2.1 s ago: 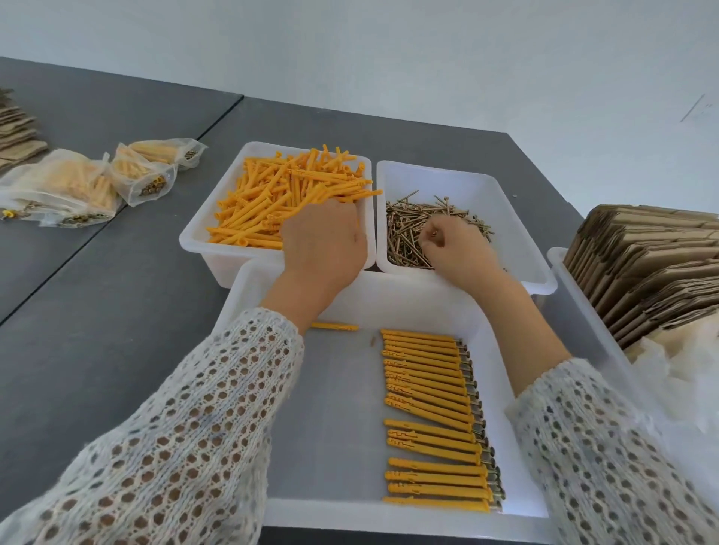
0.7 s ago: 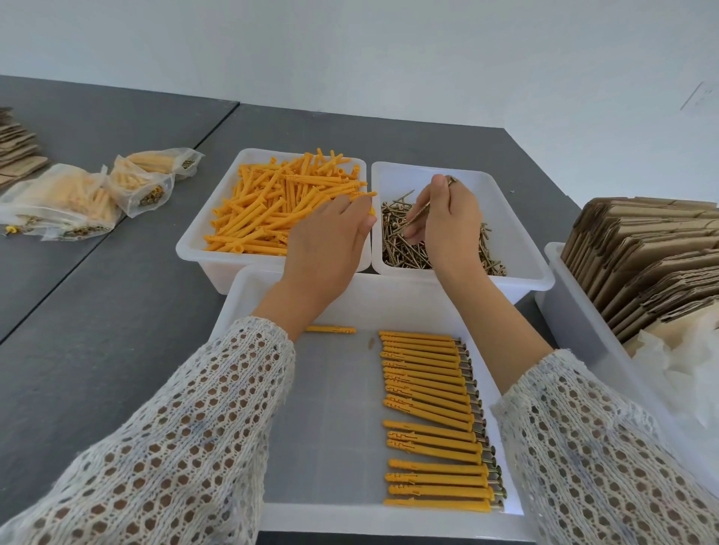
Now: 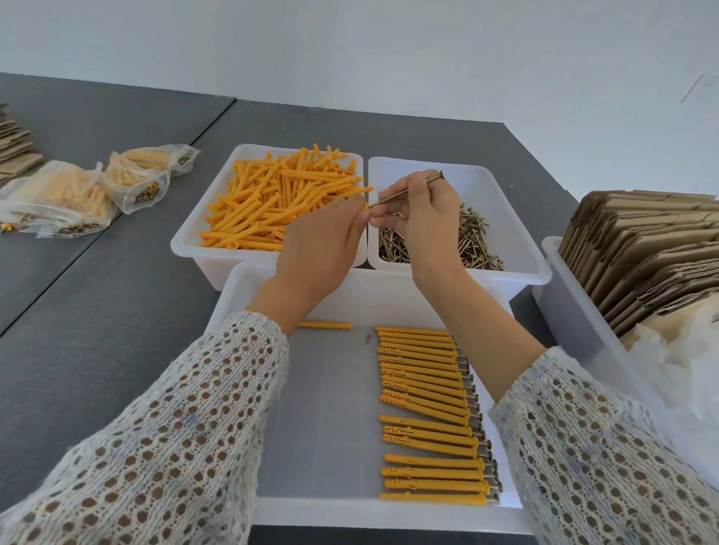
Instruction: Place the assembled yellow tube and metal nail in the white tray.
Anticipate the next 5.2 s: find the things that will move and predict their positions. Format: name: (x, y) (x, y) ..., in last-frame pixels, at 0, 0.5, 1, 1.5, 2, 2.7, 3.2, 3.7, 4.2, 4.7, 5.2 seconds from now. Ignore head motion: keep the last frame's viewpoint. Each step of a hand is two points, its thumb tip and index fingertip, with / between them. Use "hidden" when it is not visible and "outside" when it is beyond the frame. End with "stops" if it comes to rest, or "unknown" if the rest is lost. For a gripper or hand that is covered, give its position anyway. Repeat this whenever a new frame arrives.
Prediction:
yellow plastic tube: (362, 209) (348, 214) (324, 266) (285, 353) (275, 329) (311, 330) stops
metal nail: (404, 191) (345, 171) hidden hidden hidden hidden hidden hidden hidden hidden hidden
yellow plastic tube: hidden hidden hidden hidden hidden hidden hidden hidden (347, 224) (357, 216) (359, 213)
metal nail: hidden hidden hidden hidden hidden hidden hidden hidden (420, 196) (407, 189) (401, 190)
left hand: (365, 208)/(354, 226) (340, 181)/(356, 201) (288, 155)/(335, 173) (299, 160)/(337, 177) (309, 163)/(340, 178) (331, 200)/(351, 201) (326, 215)/(329, 232) (339, 236)/(342, 249) (339, 224)/(352, 226) (359, 218)/(360, 217) (361, 214)/(363, 209)
right hand: (419, 178)/(398, 189) (357, 197)/(351, 204) (324, 255)/(319, 271) (293, 336)/(278, 320) (294, 315)/(276, 303) (340, 224)/(355, 255) (412, 245)/(415, 247) (417, 253)/(412, 257) (418, 208)/(412, 217) (402, 192)/(396, 199) (396, 193)/(391, 199)

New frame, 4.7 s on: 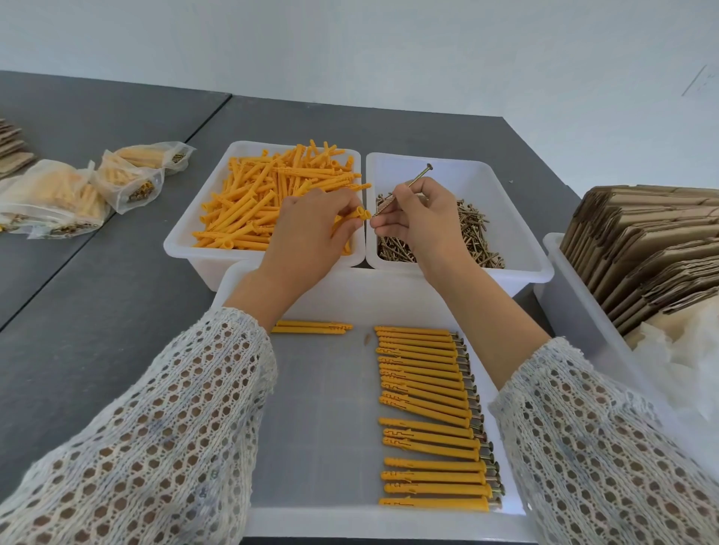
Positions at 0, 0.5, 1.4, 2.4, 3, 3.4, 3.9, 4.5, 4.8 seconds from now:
yellow plastic tube: (355, 214) (356, 210) (355, 196) (270, 344) (306, 337) stops
metal nail: (406, 185) (399, 187) (366, 186) (263, 329) hidden hidden hidden hidden hidden
yellow plastic tube: hidden hidden hidden hidden hidden (349, 224) (360, 198) (362, 212) (361, 213)
left hand: (356, 216)/(357, 215) (359, 212)/(361, 206) (357, 194)/(354, 190) (301, 169)/(316, 174) (323, 219)/(333, 239) (335, 214)/(353, 202) (353, 199)/(347, 205) (356, 211)/(359, 213) (356, 212)/(359, 213)
right hand: (401, 189)/(394, 196) (395, 190)/(390, 196) (357, 195)/(356, 201) (298, 332)/(283, 323) (323, 341)/(338, 347) (427, 250)/(430, 256) (423, 256)/(417, 264) (405, 200)/(391, 204) (412, 194)/(397, 195)

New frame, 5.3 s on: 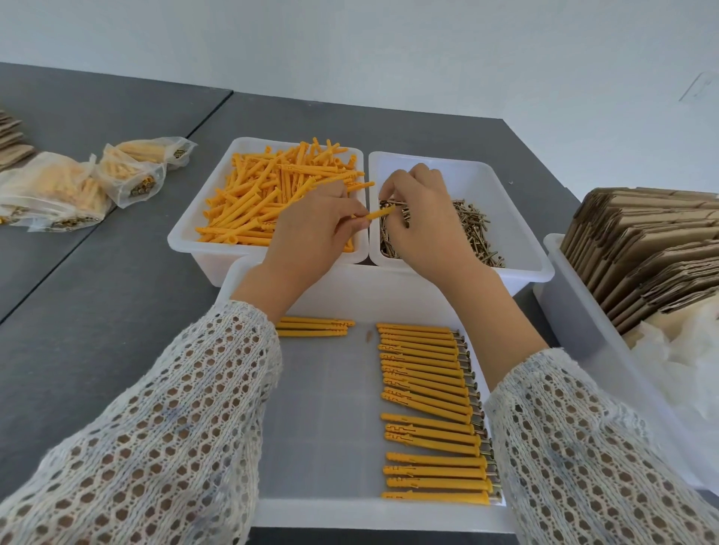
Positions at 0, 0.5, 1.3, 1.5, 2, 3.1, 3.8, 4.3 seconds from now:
yellow plastic tube: (370, 216) (365, 207) (338, 274) (331, 292) (311, 338) stops
metal nail: (400, 207) (374, 164) hidden hidden hidden hidden hidden hidden
metal nail: hidden hidden hidden hidden hidden (423, 179) (413, 193) (391, 197)
left hand: (365, 216)/(367, 213) (362, 200)/(368, 212) (282, 159)/(317, 176) (290, 165)/(322, 181) (322, 205)/(334, 224) (355, 216)/(365, 222) (348, 210)/(361, 202) (353, 217)/(363, 222)
right hand: (396, 212)/(383, 200) (368, 193)/(367, 204) (280, 330)/(266, 323) (277, 328)/(270, 319) (381, 209)/(372, 226) (420, 194)/(415, 198) (418, 179)/(402, 191) (392, 191)/(374, 204)

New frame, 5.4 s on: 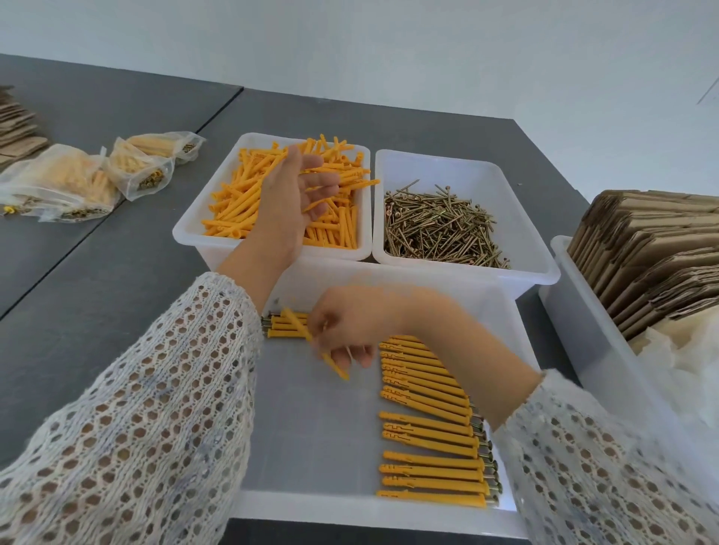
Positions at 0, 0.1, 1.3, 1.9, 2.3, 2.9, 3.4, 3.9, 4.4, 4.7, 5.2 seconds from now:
yellow plastic tube: (316, 344) (306, 359) (311, 342) stops
yellow plastic tube: hidden hidden hidden hidden (348, 215) (366, 192) (376, 208) (364, 208) (384, 227) (369, 194) (363, 193)
metal nail: hidden hidden hidden hidden hidden (438, 204) (410, 196) (402, 207) (415, 246) (398, 165) (364, 152)
left hand: (292, 148)/(324, 163) (295, 150)/(325, 163) (350, 228)/(354, 223) (346, 231)/(352, 231) (354, 215)/(363, 208) (354, 198)/(368, 185) (368, 202)/(371, 217) (343, 200)/(356, 212) (361, 219)/(383, 226) (356, 197)/(372, 208) (364, 190)/(371, 190)
right hand: (322, 340)/(332, 354) (320, 353)/(331, 359) (426, 243)/(434, 253) (424, 250)/(430, 255) (439, 250)/(430, 254) (442, 190)/(447, 185) (417, 195)/(423, 178) (398, 213)/(387, 213) (421, 181)/(412, 196) (424, 199)/(416, 200) (369, 201)/(363, 215)

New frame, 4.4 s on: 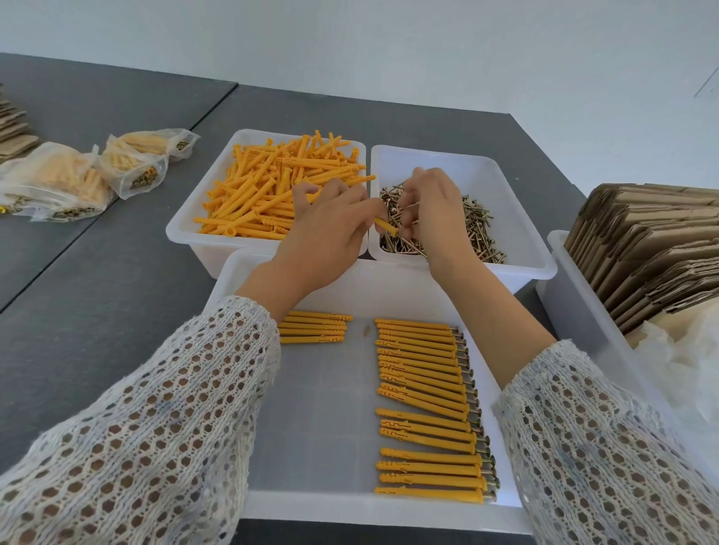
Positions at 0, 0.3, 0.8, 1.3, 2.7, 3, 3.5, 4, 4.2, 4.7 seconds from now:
yellow plastic tube: (380, 224) (364, 189) (358, 189) (322, 353) (309, 345) stops
metal nail: (411, 242) (393, 161) (359, 147) hidden hidden hidden hidden hidden hidden hidden
yellow plastic tube: hidden hidden hidden hidden hidden hidden (346, 206) (357, 189) (369, 201) (369, 202)
metal nail: hidden hidden hidden hidden hidden hidden hidden (409, 183) (403, 180) (389, 190)
left hand: (356, 216)/(379, 223) (351, 193)/(367, 204) (359, 186)/(367, 186) (317, 153)/(348, 170) (337, 213)/(338, 233) (330, 219)/(339, 233) (330, 204)/(355, 196) (357, 193)/(359, 192) (369, 207)/(367, 211) (369, 206)/(372, 212)
right hand: (416, 177)/(407, 191) (420, 195)/(412, 195) (364, 197)/(358, 211) (321, 349)/(331, 349) (408, 240)/(415, 259) (411, 245)/(415, 255) (418, 224)/(423, 238) (428, 176)/(412, 181) (434, 159)/(415, 171) (401, 171)/(390, 187)

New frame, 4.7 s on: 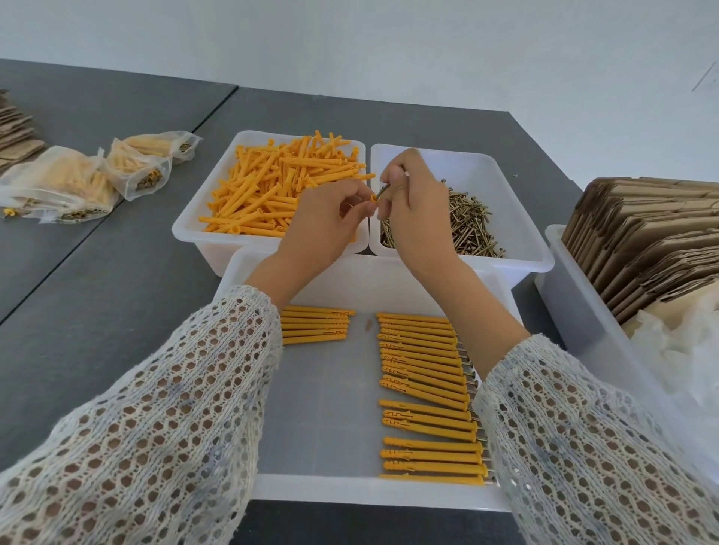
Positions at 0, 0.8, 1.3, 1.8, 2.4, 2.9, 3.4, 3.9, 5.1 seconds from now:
yellow plastic tube: (370, 199) (330, 216) (308, 356) (282, 349) (311, 348) stops
metal nail: (389, 187) (327, 171) hidden hidden hidden hidden hidden hidden hidden
yellow plastic tube: hidden hidden hidden hidden hidden hidden (348, 215) (359, 200) (366, 186)
metal nail: hidden hidden hidden hidden hidden hidden hidden (420, 189) (376, 177)
left hand: (369, 203)/(372, 209) (298, 140)/(341, 166) (294, 150)/(323, 159) (300, 151)/(326, 160) (330, 198)/(338, 208) (339, 214)/(338, 225) (337, 212)/(350, 218) (353, 204)/(360, 197) (363, 193)/(370, 191)
right hand: (400, 168)/(390, 184) (329, 214)/(331, 223) (304, 354)/(312, 351) (287, 340)/(292, 325) (429, 209)/(424, 212) (412, 240)/(415, 247) (428, 232)/(429, 239) (454, 169)/(432, 182) (364, 187)/(371, 164)

